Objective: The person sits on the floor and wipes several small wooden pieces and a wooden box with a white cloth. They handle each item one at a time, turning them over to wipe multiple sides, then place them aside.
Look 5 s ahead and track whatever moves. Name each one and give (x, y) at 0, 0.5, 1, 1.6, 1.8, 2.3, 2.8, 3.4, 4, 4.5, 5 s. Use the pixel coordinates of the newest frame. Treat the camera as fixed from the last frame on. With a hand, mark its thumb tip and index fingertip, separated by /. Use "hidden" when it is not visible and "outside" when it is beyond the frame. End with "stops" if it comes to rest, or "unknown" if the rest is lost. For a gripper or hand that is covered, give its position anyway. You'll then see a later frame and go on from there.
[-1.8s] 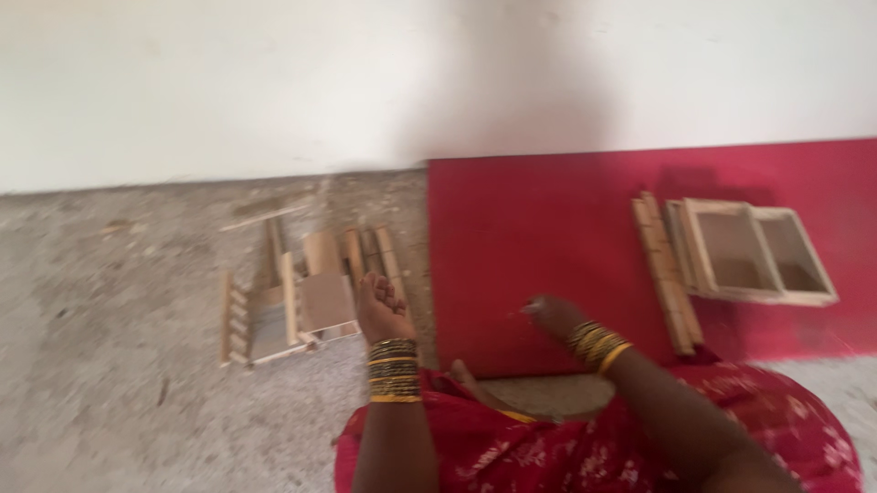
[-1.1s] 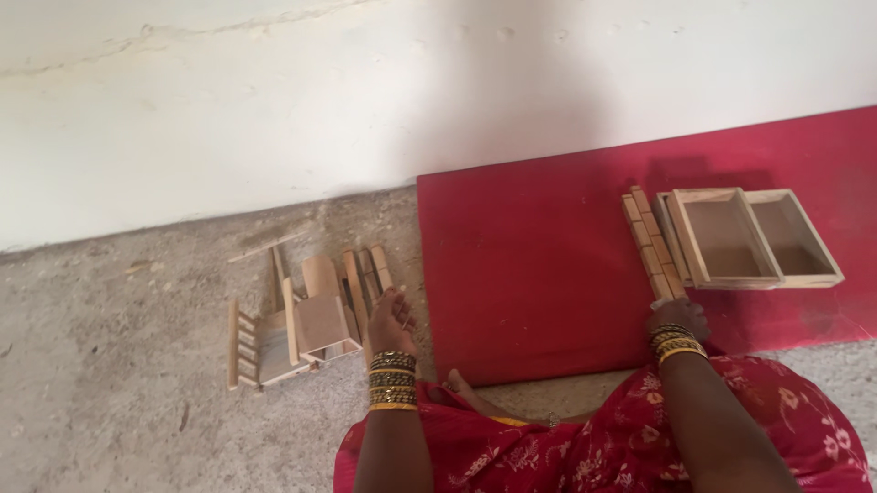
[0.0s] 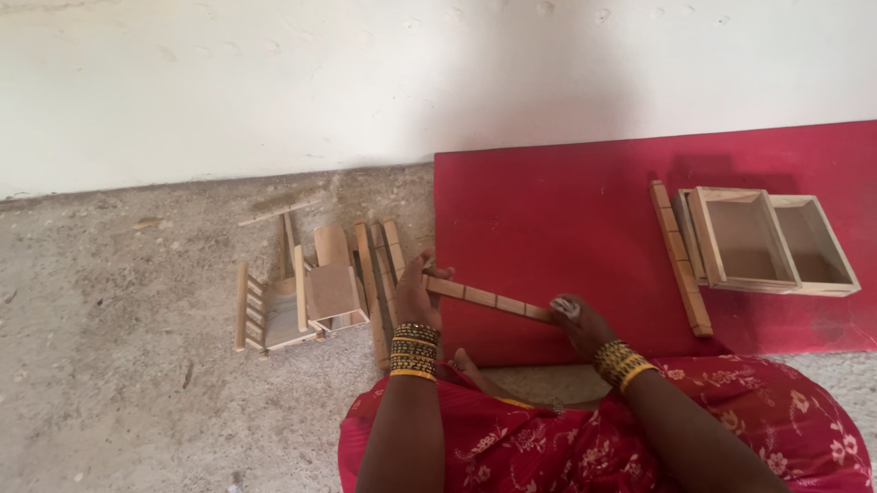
small white cloth: (563, 307) (535, 308) (506, 309) (540, 313) (539, 316) (537, 322) (517, 315) (483, 312) (489, 305) (545, 317) (481, 315)
grooved wooden stick: (493, 300) (508, 305) (500, 309) (502, 315) (492, 315) (495, 314) (500, 319) (486, 319) (509, 317) (495, 315) (504, 320)
left hand: (414, 253)/(430, 249) (421, 265)/(431, 246) (444, 277)/(449, 241) (427, 260)/(445, 249) (456, 269)/(476, 254) (429, 262)/(447, 251) (432, 268)/(443, 256) (435, 275)/(446, 259) (453, 275)/(459, 254) (413, 268)/(425, 265) (422, 272)/(434, 266)
right hand: (556, 311)/(556, 304) (455, 285)/(455, 279) (495, 291)/(498, 295) (522, 316)/(526, 298) (484, 304)/(477, 289) (529, 298)/(534, 307) (507, 318)/(517, 301) (484, 304)/(487, 287) (490, 301)/(497, 281) (548, 297)/(542, 315) (483, 306)/(489, 298)

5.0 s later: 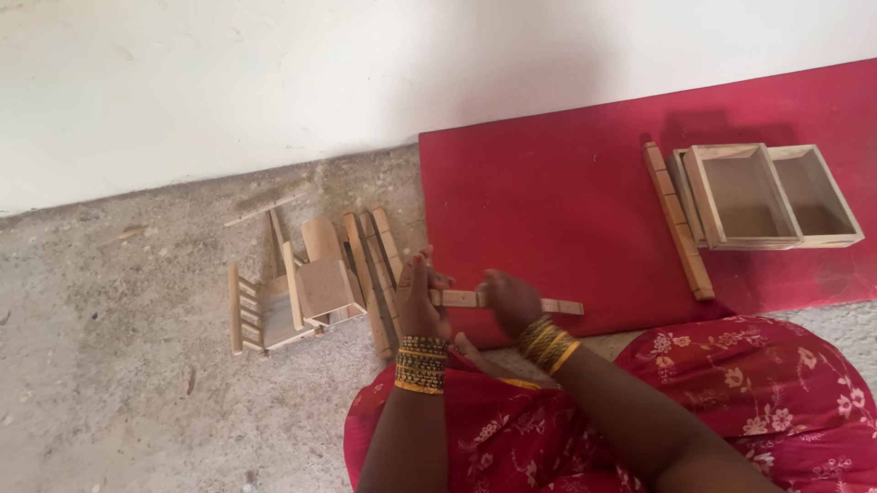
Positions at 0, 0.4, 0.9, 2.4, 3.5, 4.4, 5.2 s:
small white cloth: (481, 294) (508, 282) (513, 290) (644, 246) (556, 269) (528, 292) (533, 293)
grooved wooden stick: (500, 301) (503, 296) (498, 297) (369, 283) stops
grooved wooden stick: (678, 222) (678, 222) (678, 222) (678, 222) (495, 282) (500, 293) (503, 297)
left hand: (416, 257)/(429, 250) (421, 249)/(434, 242) (406, 259)/(428, 247) (352, 267)/(370, 255) (419, 245)/(433, 230) (440, 268)/(445, 230) (446, 262)/(449, 227)
right hand: (483, 286)/(487, 277) (504, 278)/(512, 265) (508, 281)/(515, 272) (635, 245)/(640, 248) (544, 278)/(541, 276) (519, 281)/(523, 276) (500, 283)/(507, 262)

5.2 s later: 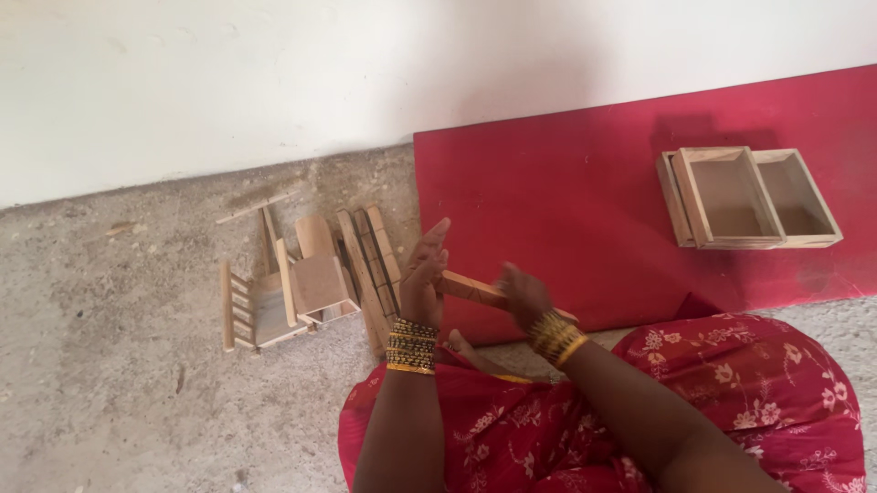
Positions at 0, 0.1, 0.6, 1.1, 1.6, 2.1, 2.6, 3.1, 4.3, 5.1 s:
small white cloth: (525, 293) (526, 293) (529, 293) (505, 285) (480, 276) (527, 300) hidden hidden (536, 296) (526, 300)
grooved wooden stick: (496, 296) (463, 291) (484, 289) (490, 294) (488, 289) (483, 298) (473, 304) (489, 294) (481, 301) (481, 302)
left hand: (441, 260)/(443, 225) (442, 265)/(449, 229) (417, 243)/(432, 233) (434, 258)/(441, 240) (428, 248)/(438, 235) (409, 248)/(419, 237) (419, 254)/(430, 240) (418, 249)/(429, 233) (397, 248)/(414, 243) (402, 249)/(412, 241)
right hand: (493, 282)/(500, 262) (468, 274)/(471, 274) (532, 273)/(531, 293) (481, 291)/(485, 268) (483, 274)/(486, 259) (526, 287)/(526, 295) (470, 298)/(479, 286) (477, 283)/(480, 268) (524, 283)/(528, 287) (517, 289)/(522, 284)

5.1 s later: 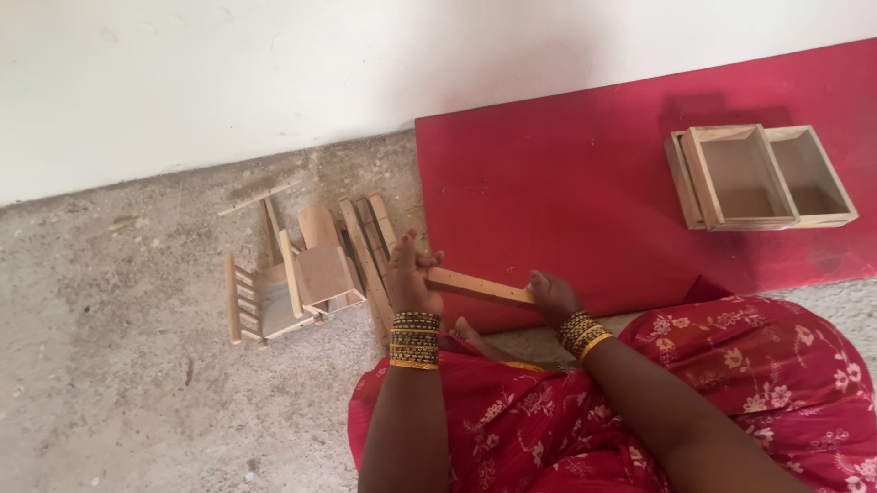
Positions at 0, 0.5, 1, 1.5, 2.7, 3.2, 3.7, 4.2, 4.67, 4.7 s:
small white cloth: (532, 286) (477, 277) (483, 271) (530, 282) (503, 280) (501, 267) (488, 280) (435, 274) hidden hidden
grooved wooden stick: (486, 289) (491, 291) (479, 287) (487, 288) (482, 289) (450, 220) (434, 244) (397, 240) (380, 262) (380, 262)
left hand: (406, 237)/(416, 230) (420, 242)/(436, 228) (427, 239)/(453, 231) (403, 236)/(424, 227) (418, 237)/(443, 225) (479, 237)/(491, 242) (460, 233)/(436, 227) (474, 230)/(450, 226) (470, 235)/(449, 229) (468, 235)/(447, 227)
right hand: (522, 276)/(527, 271) (480, 279)/(485, 259) (480, 281)/(482, 272) (530, 261)/(526, 276) (499, 282)/(507, 259) (505, 261)/(505, 283) (469, 287)/(474, 294) (426, 286)/(436, 283) (443, 310)/(438, 288) (454, 307)/(446, 285)

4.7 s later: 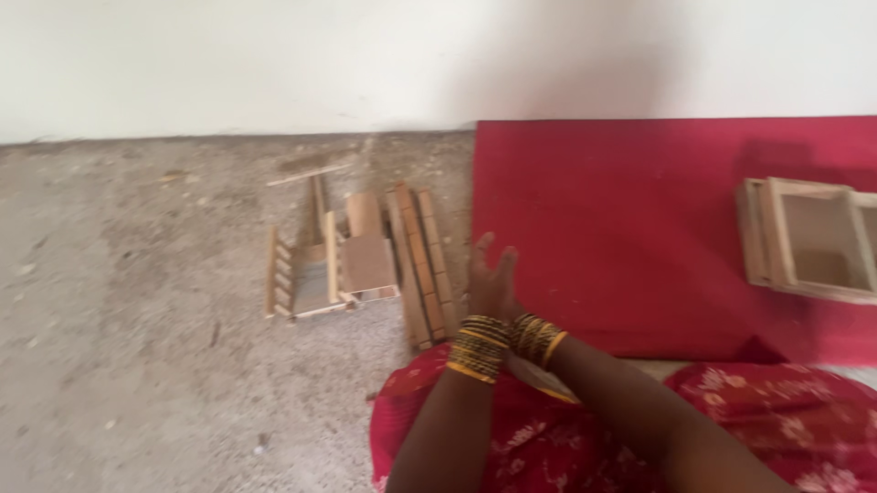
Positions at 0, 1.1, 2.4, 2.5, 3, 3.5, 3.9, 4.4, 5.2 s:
small white cloth: hidden (760, 278) (619, 282) (593, 286) (611, 279) (549, 293) (627, 278) (637, 282) (639, 282)
shallow wooden box: (818, 236) (781, 238) (596, 299) (610, 298) (601, 306) (619, 309) (608, 310) stops
left hand: (511, 249)/(489, 237) (480, 257)/(467, 244) (561, 320)/(547, 295) (562, 321)/(551, 293) (564, 330)/(553, 305) (561, 333)/(550, 307) (568, 333)/(554, 312) stops
right hand: (479, 317)/(475, 294) (746, 270)/(759, 275) (615, 274)/(608, 269) (592, 279)/(584, 276) (607, 270)/(596, 277) (543, 282)/(537, 291) (619, 267)/(610, 283) (626, 271)/(623, 294) (628, 272)/(622, 292)

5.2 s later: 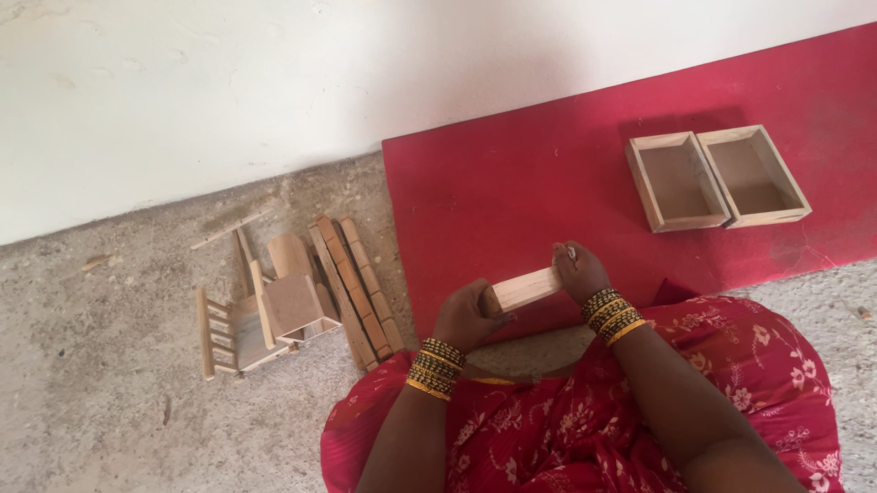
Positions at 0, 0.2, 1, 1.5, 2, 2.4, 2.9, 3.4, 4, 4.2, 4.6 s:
small white cloth: (570, 252) (574, 252) (577, 250) (492, 286) (587, 249) (598, 241) (548, 252) (513, 267) (484, 285) (515, 261) (563, 258)
left hand: (514, 318)/(496, 302) (514, 319)/(499, 297) (518, 318)/(502, 295) (509, 315)/(496, 293) (501, 313)/(491, 289) (486, 294)/(460, 251) (532, 311)/(514, 285) (520, 307)/(507, 288) (517, 313)/(507, 289) (520, 315)/(506, 298) (516, 311)/(504, 284)
right hand: (557, 245)/(559, 265) (560, 244)/(561, 265) (564, 244)/(564, 264) (482, 278)/(483, 279) (570, 243)/(563, 256) (591, 217)/(585, 231) (547, 218)/(538, 237) (496, 267)/(505, 266) (473, 287)/(477, 280) (504, 260)/(506, 257) (556, 242)/(544, 239)

